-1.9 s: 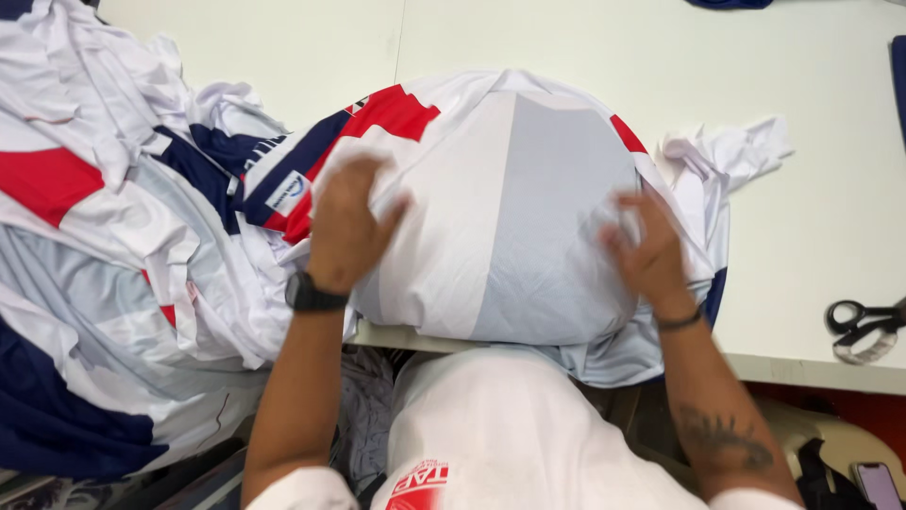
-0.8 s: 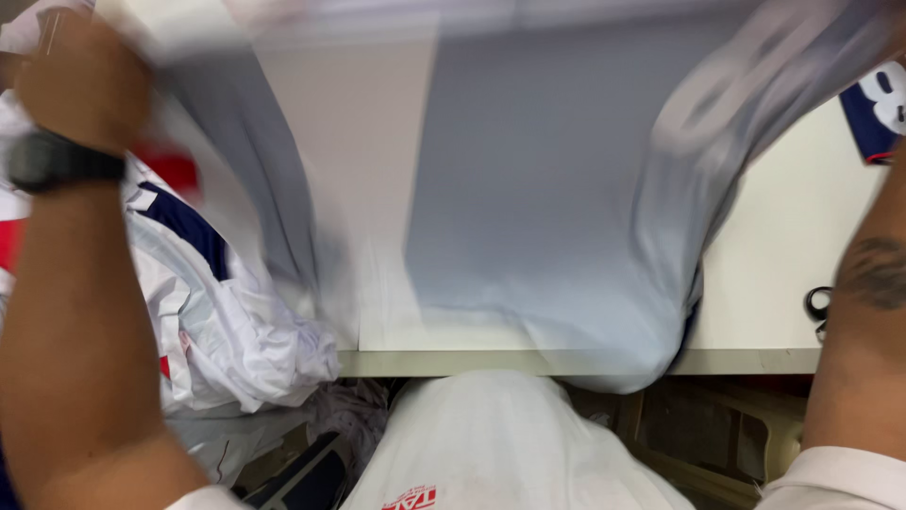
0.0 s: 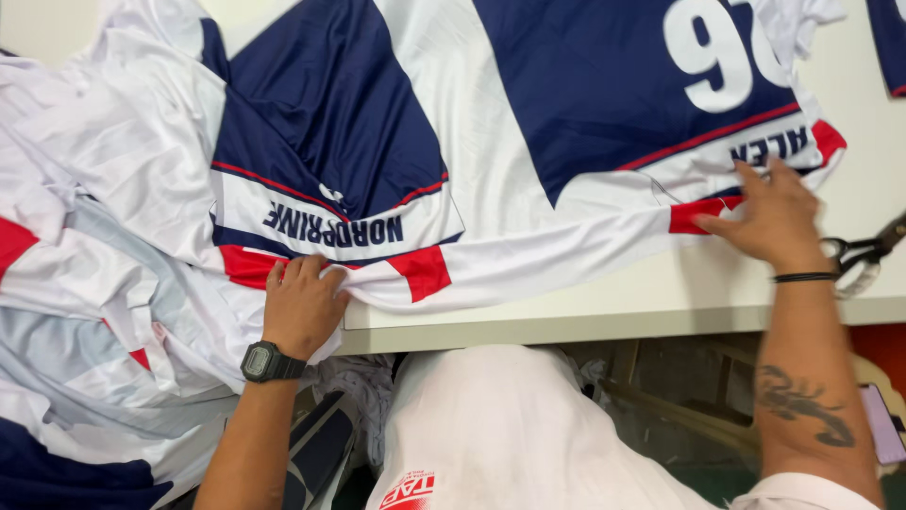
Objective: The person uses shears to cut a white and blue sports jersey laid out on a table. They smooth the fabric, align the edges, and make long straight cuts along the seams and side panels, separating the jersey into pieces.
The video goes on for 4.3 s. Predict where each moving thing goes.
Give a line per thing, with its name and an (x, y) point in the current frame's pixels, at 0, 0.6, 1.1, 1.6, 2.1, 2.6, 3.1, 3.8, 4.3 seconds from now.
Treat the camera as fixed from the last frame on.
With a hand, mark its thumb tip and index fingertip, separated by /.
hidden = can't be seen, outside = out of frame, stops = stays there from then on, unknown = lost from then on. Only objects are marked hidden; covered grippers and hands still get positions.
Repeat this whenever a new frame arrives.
navy, white and red jersey fabric: (488, 127) (473, 127) (494, 152) (491, 174) (508, 209) (512, 209) (511, 224) (511, 224) (511, 216)
large black tailor's shears: (878, 249) (866, 218) (882, 221) (853, 298) (685, 415) (668, 385) (658, 391) (641, 367) (626, 358)
left hand: (352, 285)/(343, 258) (467, 293)/(441, 228) (601, 344)/(597, 308) (598, 338)/(593, 309) (593, 327)/(586, 321) (602, 338)/(595, 334) (606, 342)/(596, 337) (585, 320)/(526, 261) (588, 329)/(524, 269)
right hand: (694, 229)/(733, 162) (794, 243)/(818, 233) (810, 246)/(854, 252) (817, 311)/(815, 320) (712, 476)/(683, 458) (682, 433)/(662, 422) (681, 444)/(666, 443) (657, 411)/(652, 421) (645, 392)/(639, 408)

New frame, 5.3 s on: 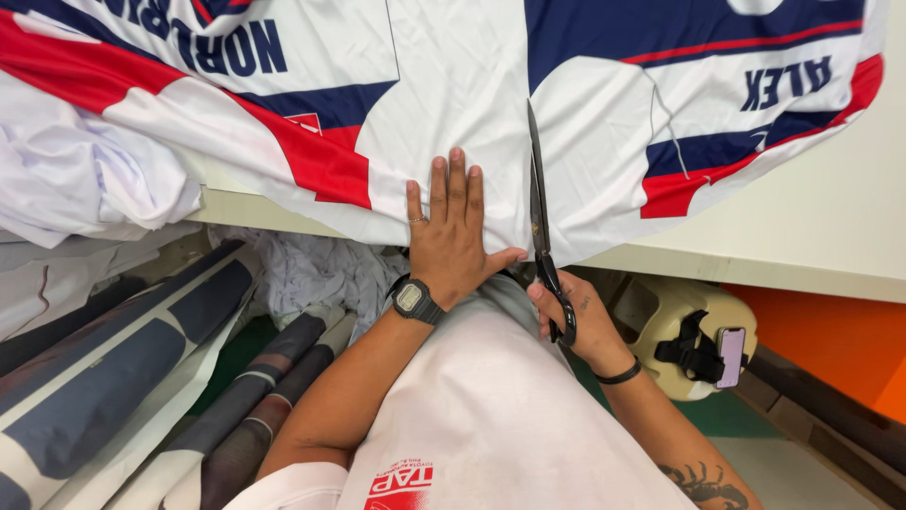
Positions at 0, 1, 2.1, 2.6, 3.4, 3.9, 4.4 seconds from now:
navy, white and red jersey fabric: (474, 78) outside outside outside (460, 45) hidden hidden
large black tailor's shears: (542, 238) (550, 261) (577, 276) (606, 264) (553, 309) (560, 303) (561, 304)
left hand: (523, 258)/(469, 166) (467, 154)/(418, 54) outside unknown
right hand: (535, 287)/(542, 308) (556, 313)/(542, 319) (560, 320)/(549, 305) (547, 276)/(534, 268) (557, 377)/(545, 364) (565, 368)/(552, 359) (567, 369)/(555, 361)

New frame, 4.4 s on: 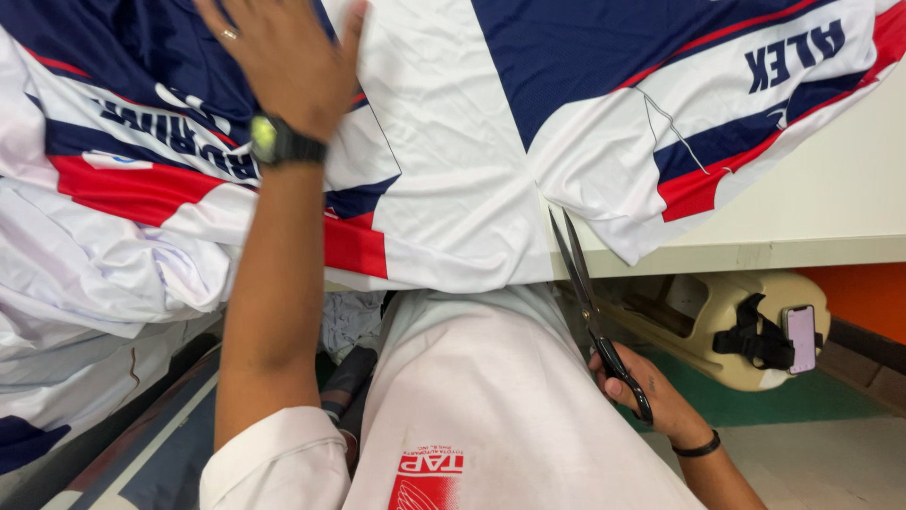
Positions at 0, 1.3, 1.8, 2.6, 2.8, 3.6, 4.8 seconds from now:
navy, white and red jersey fabric: hidden (457, 94) (456, 93) (460, 81) (458, 81) (456, 77) (454, 65)
large black tailor's shears: (592, 315) (572, 266) (568, 265) (562, 229) (562, 223) (565, 222) (553, 169)
right hand: (606, 381)/(595, 371) (576, 317)/(581, 328) (576, 320)/(581, 330) (569, 275)/(568, 296) (569, 269)/(571, 292) (567, 272)/(579, 296) (564, 212)/(567, 241)

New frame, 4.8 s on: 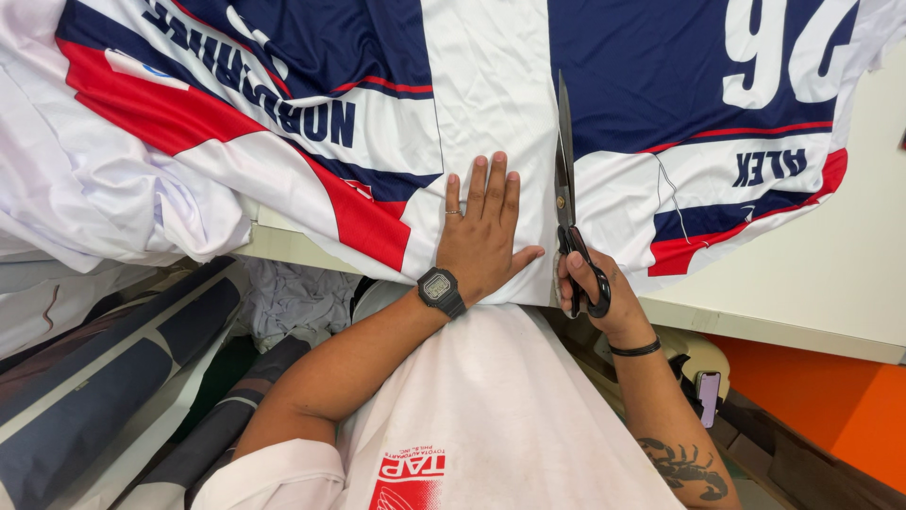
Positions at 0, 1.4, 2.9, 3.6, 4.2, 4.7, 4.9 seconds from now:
navy, white and red jersey fabric: (503, 92) (508, 52) (503, 33) (508, 34) (500, 27) (494, 21) (491, 24)
large black tailor's shears: (568, 210) (566, 161) (561, 100) (561, 89) (552, 49) outside outside
left hand: (541, 251)/(512, 171) (529, 167)/(490, 80) stops
right hand: (572, 250)/(561, 276) (580, 198)/(562, 233) (575, 129)/(558, 174) (576, 118)/(560, 164) (553, 85)/(555, 129) (568, 6)/(551, 78) (568, 0)/(551, 71)

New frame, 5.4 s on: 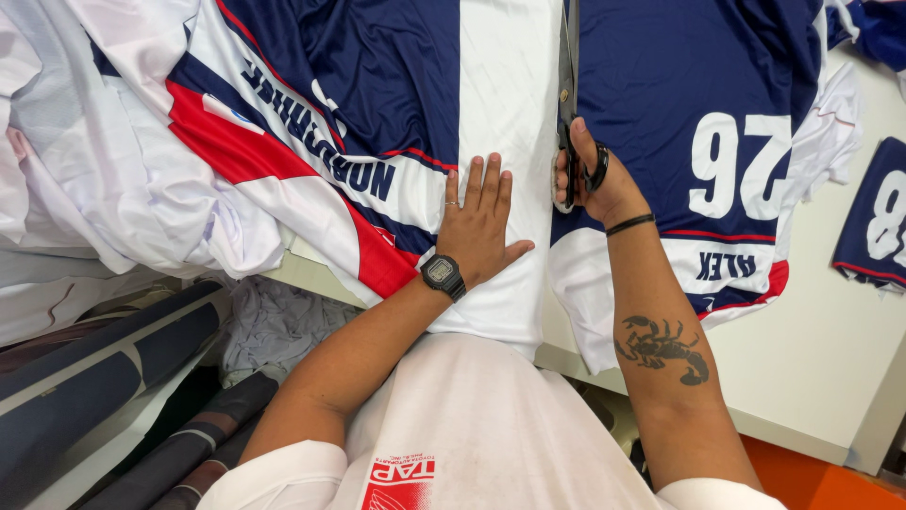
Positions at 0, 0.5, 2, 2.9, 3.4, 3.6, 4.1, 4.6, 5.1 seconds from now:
navy, white and red jersey fabric: (517, 120) (518, 121) (521, 114) (520, 111) (523, 131) (510, 185) (513, 217) (499, 225) (497, 226)
large black tailor's shears: (568, 99) (570, 63) (570, 27) outside (634, 299) (740, 306) (561, 365) (568, 328) (567, 312)
left hand: (529, 245)/(504, 172) (529, 244)/(503, 170) (527, 63)/outside (526, 66)/outside (513, 129)/(494, 59) (478, 280)/(466, 228) (497, 243)/(493, 167) (489, 255)/(466, 179) (489, 260)/(465, 183)
right hand: (576, 112)/(560, 161) (577, 66)/(562, 123) (563, 28)/(555, 86) outside/(562, 57) (618, 332)/(652, 310) (696, 347)/(733, 356) (566, 412)/(546, 410) (579, 374)/(563, 380) (582, 357)/(572, 368)

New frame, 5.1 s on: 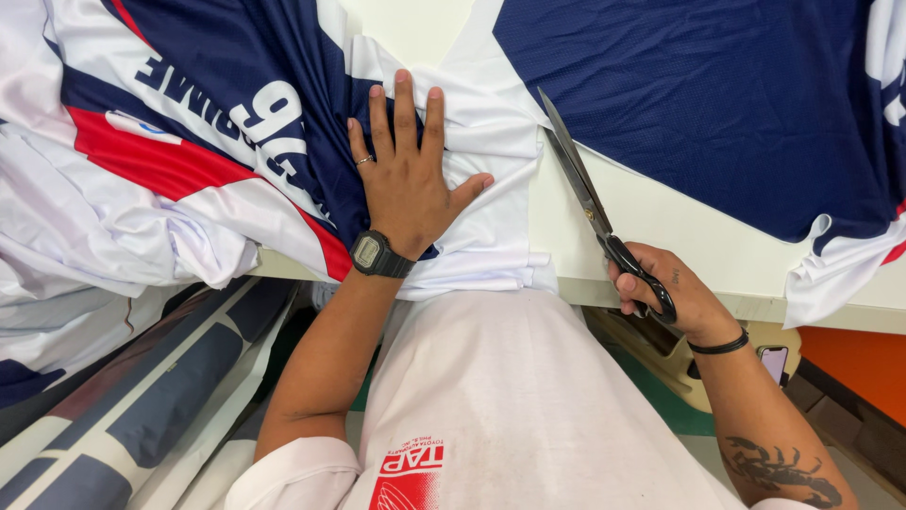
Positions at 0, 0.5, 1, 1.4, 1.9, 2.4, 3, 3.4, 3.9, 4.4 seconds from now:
navy, white and red jersey fabric: (488, 135) (489, 144) (486, 142) (491, 128) (493, 118) stops
large black tailor's shears: (599, 221) (603, 224) (603, 228) (599, 219) (587, 185) (585, 189) (571, 162) (569, 152) (573, 149) (575, 149)
right hand: (617, 277)/(615, 282) (618, 282)/(626, 286) (605, 284)/(625, 289) (610, 276)/(621, 282) (606, 246)/(615, 256) (599, 249)/(615, 259) (589, 221)/(601, 236) (579, 208)/(596, 226) (582, 206)/(600, 223) (585, 208)/(605, 220)

